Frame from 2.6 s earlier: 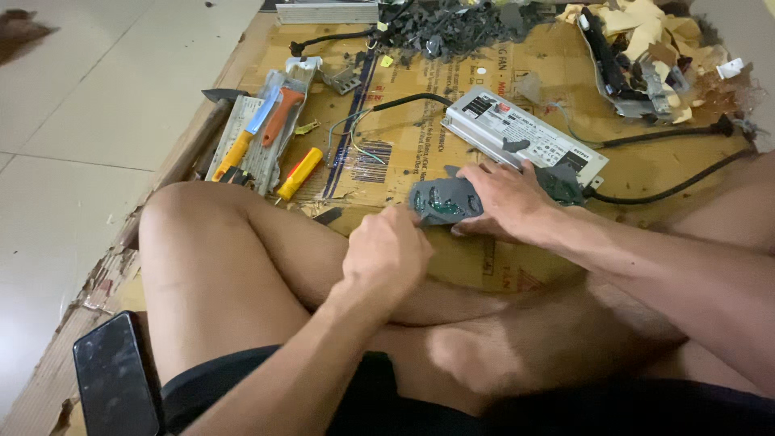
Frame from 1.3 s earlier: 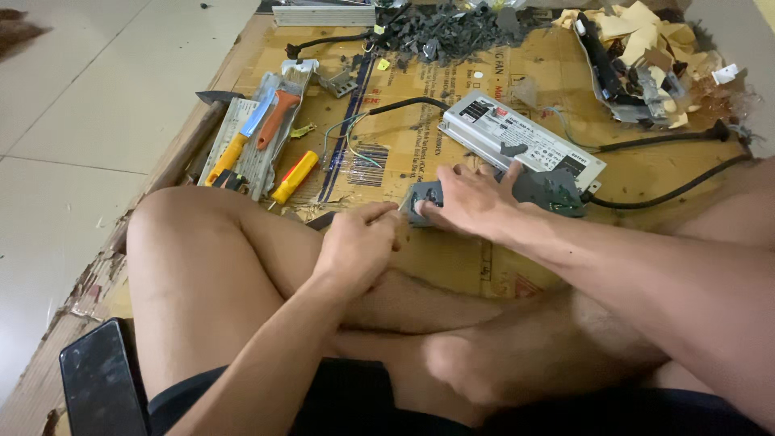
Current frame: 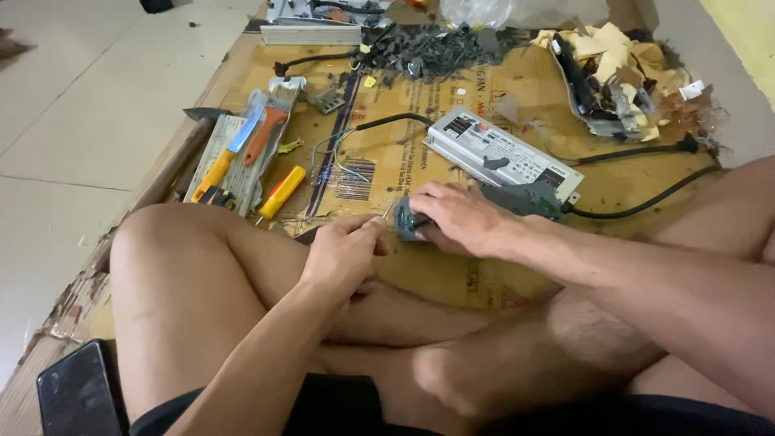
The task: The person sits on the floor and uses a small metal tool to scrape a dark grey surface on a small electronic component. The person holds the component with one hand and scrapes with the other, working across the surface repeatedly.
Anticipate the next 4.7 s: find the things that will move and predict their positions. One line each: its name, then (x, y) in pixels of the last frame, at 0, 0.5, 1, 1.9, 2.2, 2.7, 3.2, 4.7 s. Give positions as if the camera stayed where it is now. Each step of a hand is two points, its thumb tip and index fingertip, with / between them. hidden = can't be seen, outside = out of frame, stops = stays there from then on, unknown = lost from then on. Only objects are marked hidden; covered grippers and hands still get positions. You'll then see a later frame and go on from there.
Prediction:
dark grey potted circuit board: (482, 211) (474, 214) (471, 232) (469, 229) (468, 230) (469, 231) (471, 229) (474, 223)
small metal scraping tool: (386, 214) (419, 230) (421, 234) (419, 219) (416, 229) (421, 232) (428, 238) (427, 225)
left hand: (390, 223)/(392, 220) (411, 245)/(419, 246) (411, 254)/(421, 256) (411, 228)/(421, 225) (403, 234)/(416, 233) (413, 239)/(423, 237) (416, 245)/(429, 242) (419, 232)/(429, 226)
right hand: (419, 232)/(417, 219) (459, 226)/(450, 188) (450, 252)/(459, 212) (469, 196)/(478, 228) (453, 252)/(461, 208) (446, 260)/(459, 205) (447, 259)/(463, 205) (432, 238)/(447, 190)

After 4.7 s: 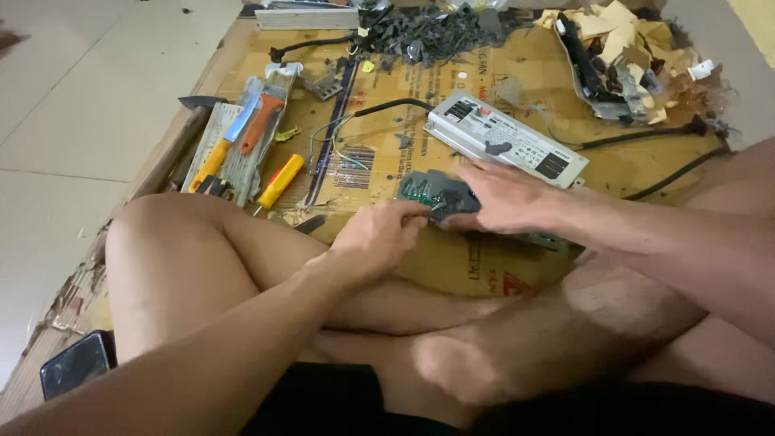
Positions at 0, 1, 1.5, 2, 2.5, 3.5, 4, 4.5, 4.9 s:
small metal scraping tool: (427, 212) (421, 214) (440, 224) (436, 225) (444, 216) (404, 200) (427, 207) (428, 209) (419, 209)
left hand: (419, 219)/(429, 213) (417, 222)/(423, 218) (422, 242)/(428, 249) (413, 242)/(421, 252) (434, 231)/(449, 226) (399, 198)/(404, 200) (418, 222)/(429, 219) (418, 223)/(430, 222) (405, 216)/(416, 215)
right hand: (433, 225)/(448, 176) (455, 184)/(444, 180) (488, 216)/(484, 186) (455, 246)/(470, 188) (468, 235)/(474, 186) (460, 232)/(473, 183) (449, 233)/(461, 179) stops

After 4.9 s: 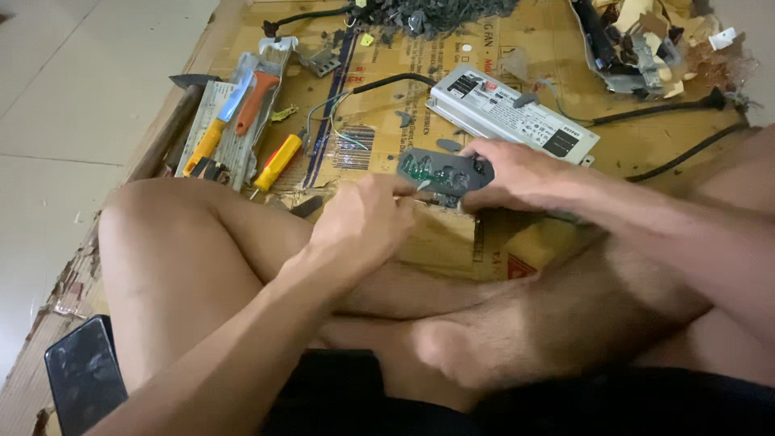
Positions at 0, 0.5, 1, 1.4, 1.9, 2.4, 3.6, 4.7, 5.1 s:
dark grey potted circuit board: (480, 180) (474, 199) (472, 197) (474, 193) (475, 189) (478, 192) (473, 189) (479, 198) (486, 198)
small metal scraping tool: (419, 188) (406, 202) (414, 204) (417, 197) (423, 189) (424, 181) (419, 185) (391, 173) (392, 176)
left hand: (405, 196)/(416, 195) (398, 219)/(406, 217) (402, 217)/(411, 222) (405, 208)/(420, 206) (421, 197)/(424, 189) (416, 187)/(428, 181) (417, 193)/(418, 184) (385, 181)/(388, 179) (396, 186)/(397, 185)
right hand: (454, 209)/(467, 156) (455, 219)/(457, 175) (437, 216)/(452, 168) (442, 222)/(456, 169) (440, 220)/(454, 166) (438, 220)/(453, 166) (438, 215)/(456, 164) (432, 177)/(443, 175) (451, 156)/(464, 166)

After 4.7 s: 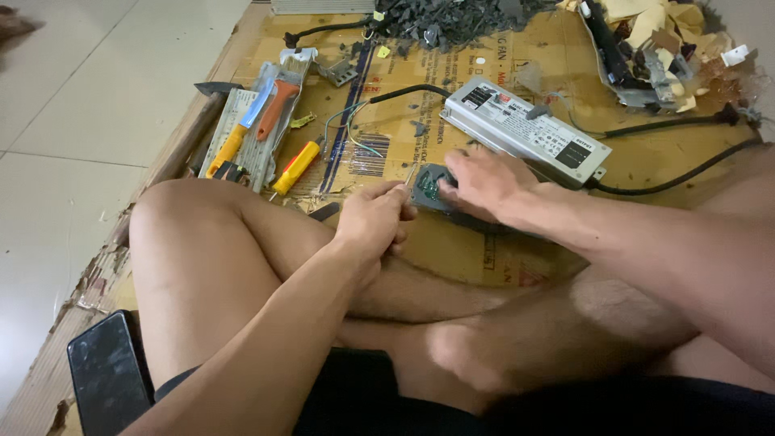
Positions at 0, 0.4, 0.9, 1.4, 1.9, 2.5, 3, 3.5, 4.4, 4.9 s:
small metal scraping tool: (408, 182) (409, 184) (441, 206) (454, 196) (456, 191) (442, 201) (422, 202) (428, 219) (452, 221) (462, 204)
left hand: (403, 189)/(405, 187) (413, 194)/(414, 193) (438, 212)/(448, 218) (447, 215)/(448, 219) (437, 214)/(456, 214) (439, 213)/(445, 204) (416, 223)/(425, 214) (427, 236)/(428, 235) (437, 235)/(440, 246) (448, 223)/(456, 223)
right hand: (446, 187)/(457, 185) (465, 167)/(478, 177) (489, 224)/(498, 192) (473, 236)/(483, 184) (472, 237)/(487, 186) (472, 228)/(485, 182) (482, 229)/(479, 177) (458, 196)/(475, 194) (521, 218)/(492, 181) (477, 244)/(483, 192)

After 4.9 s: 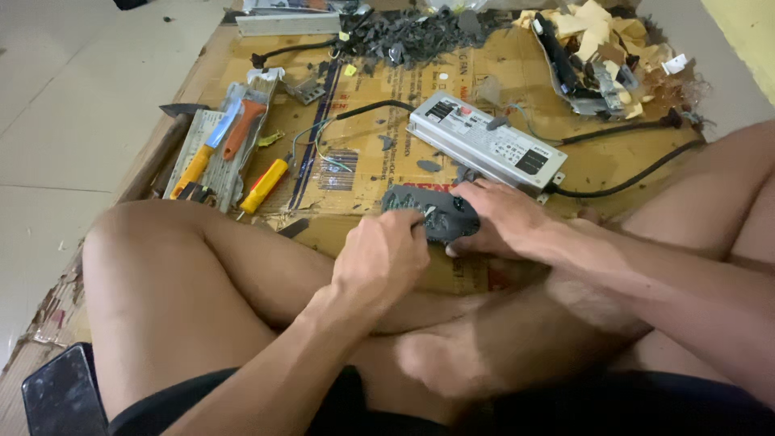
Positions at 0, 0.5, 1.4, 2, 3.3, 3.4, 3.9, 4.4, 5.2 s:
dark grey potted circuit board: (465, 220) (462, 217) (458, 215) (463, 223) (458, 217) (457, 214) (438, 222) (455, 218) (460, 217)
small metal scraping tool: (424, 214) (428, 205) (434, 191) (411, 215) (407, 202) (405, 202) (401, 207) (397, 213) (396, 211)
left hand: (411, 234)/(420, 233) (419, 221)/(429, 225) (428, 193)/(440, 195) (399, 232)/(409, 240) (404, 203)/(407, 209) (389, 213)/(404, 216) (402, 190)/(393, 202) (394, 218)/(398, 209) (396, 219)/(401, 211)
right hand: (444, 253)/(448, 202) (449, 222)/(448, 194) (436, 247)/(442, 194) (450, 249)/(450, 199) (427, 241)/(441, 203) (419, 236)/(435, 206) (400, 249)/(406, 196) (420, 203)/(421, 187) (429, 194)/(435, 192)

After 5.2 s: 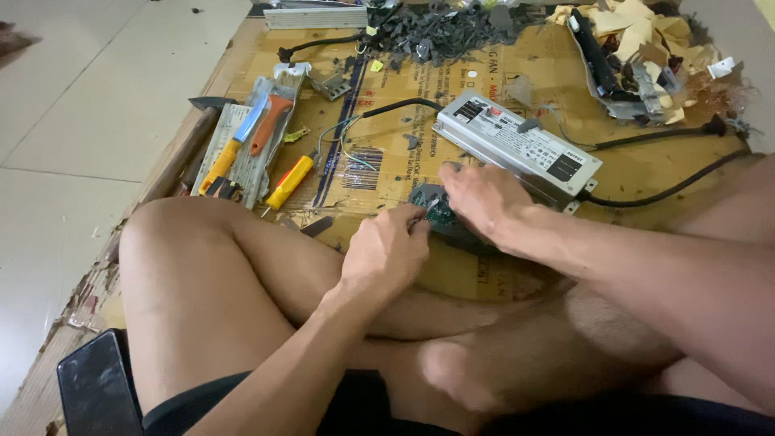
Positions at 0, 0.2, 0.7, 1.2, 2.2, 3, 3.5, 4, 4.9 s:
dark grey potted circuit board: (484, 223) (487, 228) (487, 224) (481, 217) (480, 218) (451, 208) (453, 218) (459, 202) (461, 223)
small metal scraping tool: (421, 217) (425, 215) (443, 211) (450, 206) (455, 218) (434, 229) (442, 258) (424, 244) (437, 227)
left hand: (422, 225)/(426, 216) (422, 228)/(428, 220) (428, 228)/(438, 230) (443, 234)/(453, 225) (449, 233)/(458, 229) (424, 244)/(432, 253) (431, 272)/(437, 282) (410, 266)/(411, 268) (425, 241)/(430, 243)
right hand: (453, 198)/(460, 196) (464, 183)/(467, 194) (443, 240)/(476, 200) (461, 253)/(479, 200) (467, 244)/(496, 210) (459, 228)/(496, 228) (469, 230)/(479, 238) (462, 216)/(488, 206) (421, 243)/(463, 221)

